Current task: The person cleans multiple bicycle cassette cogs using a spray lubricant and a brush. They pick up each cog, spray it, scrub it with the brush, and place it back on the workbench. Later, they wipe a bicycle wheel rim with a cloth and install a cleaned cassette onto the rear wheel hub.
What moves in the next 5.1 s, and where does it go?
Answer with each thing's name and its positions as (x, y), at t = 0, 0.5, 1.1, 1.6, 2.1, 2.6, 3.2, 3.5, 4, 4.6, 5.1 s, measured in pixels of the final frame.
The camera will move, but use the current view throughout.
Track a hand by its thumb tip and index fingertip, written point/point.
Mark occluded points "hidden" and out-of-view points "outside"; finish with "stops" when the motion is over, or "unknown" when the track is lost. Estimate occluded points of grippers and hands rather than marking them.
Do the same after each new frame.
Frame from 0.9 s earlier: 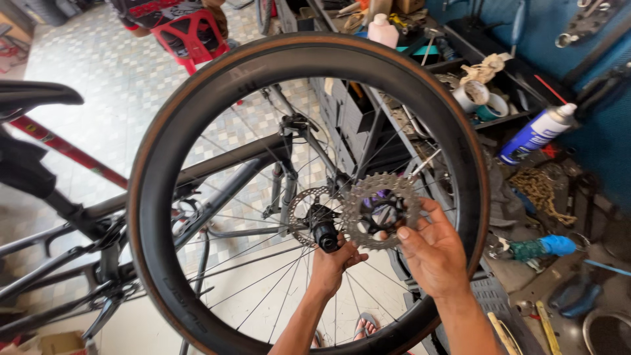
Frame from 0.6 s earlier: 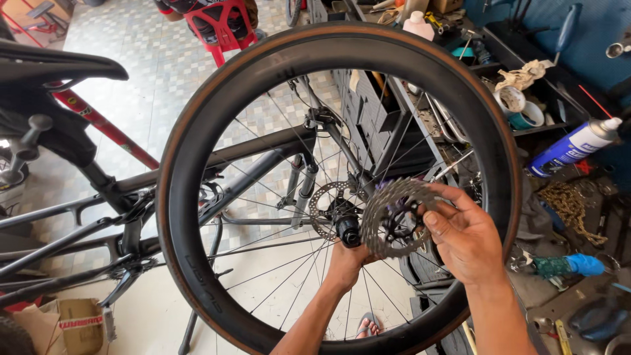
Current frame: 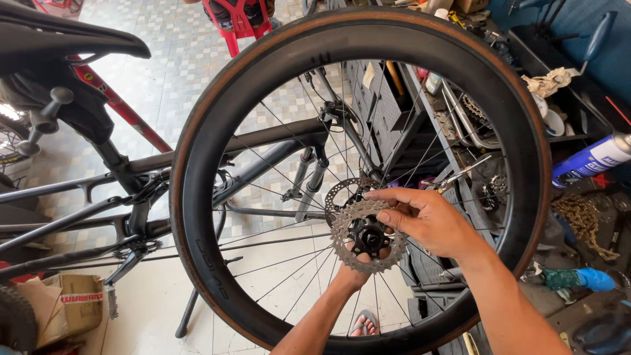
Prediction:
black bicycle wheel with tan-wall tire: (359, 192) (358, 193) (361, 195) (363, 200) (316, 192) (305, 200) (310, 194) (325, 189) (341, 196) (345, 198) (352, 199)
large cassette cog cluster: (369, 236) (368, 235) (370, 232) (374, 227) (337, 226) (324, 231) (334, 222) (345, 215) (354, 215) stops
single silver cassette cog: hidden hidden hidden hidden hidden (497, 184) (511, 193) (586, 175) (489, 196) (415, 200) (367, 212)
left hand: (383, 253)/(386, 244) (375, 250)/(381, 240) (397, 254)/(387, 247) (390, 271)/(397, 250) (375, 260)/(374, 258) (367, 258)/(364, 255) (373, 251)/(372, 252) (381, 248)/(378, 246) (388, 251)/(384, 245) stops
right hand: (381, 217)/(368, 198) (381, 215)/(367, 199) (384, 218)/(376, 198) (371, 259)/(372, 210) (542, 193)/(584, 171) (505, 195)/(524, 186) (515, 196)/(527, 194) (602, 184)/(611, 180) (518, 203)/(517, 187) (439, 208)/(435, 187) (390, 209)/(382, 192)

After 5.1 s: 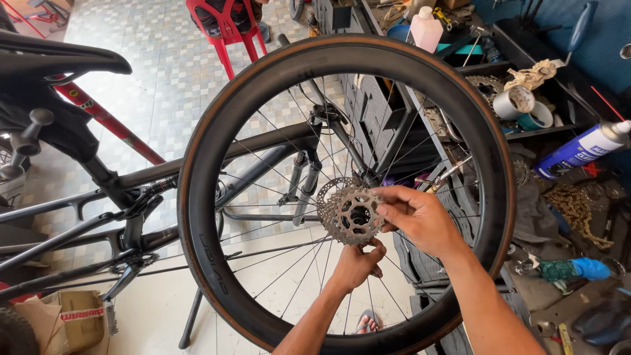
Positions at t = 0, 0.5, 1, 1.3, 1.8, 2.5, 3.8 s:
single silver cassette cog: (359, 214) (354, 216) (353, 217) (356, 218) (381, 212) (344, 215) (348, 217)
left hand: (383, 249)/(382, 244) (380, 247)/(379, 247) (380, 248)/(378, 241) (378, 246)/(377, 242) (378, 246)/(376, 238) (375, 249)/(376, 230) (380, 250)/(379, 226)
right hand: (382, 210)/(374, 193) (372, 211)/(364, 197) (371, 212)/(363, 199) (377, 209)/(366, 199) (382, 224)/(379, 193) (330, 244)/(332, 220) (322, 237)/(362, 194)

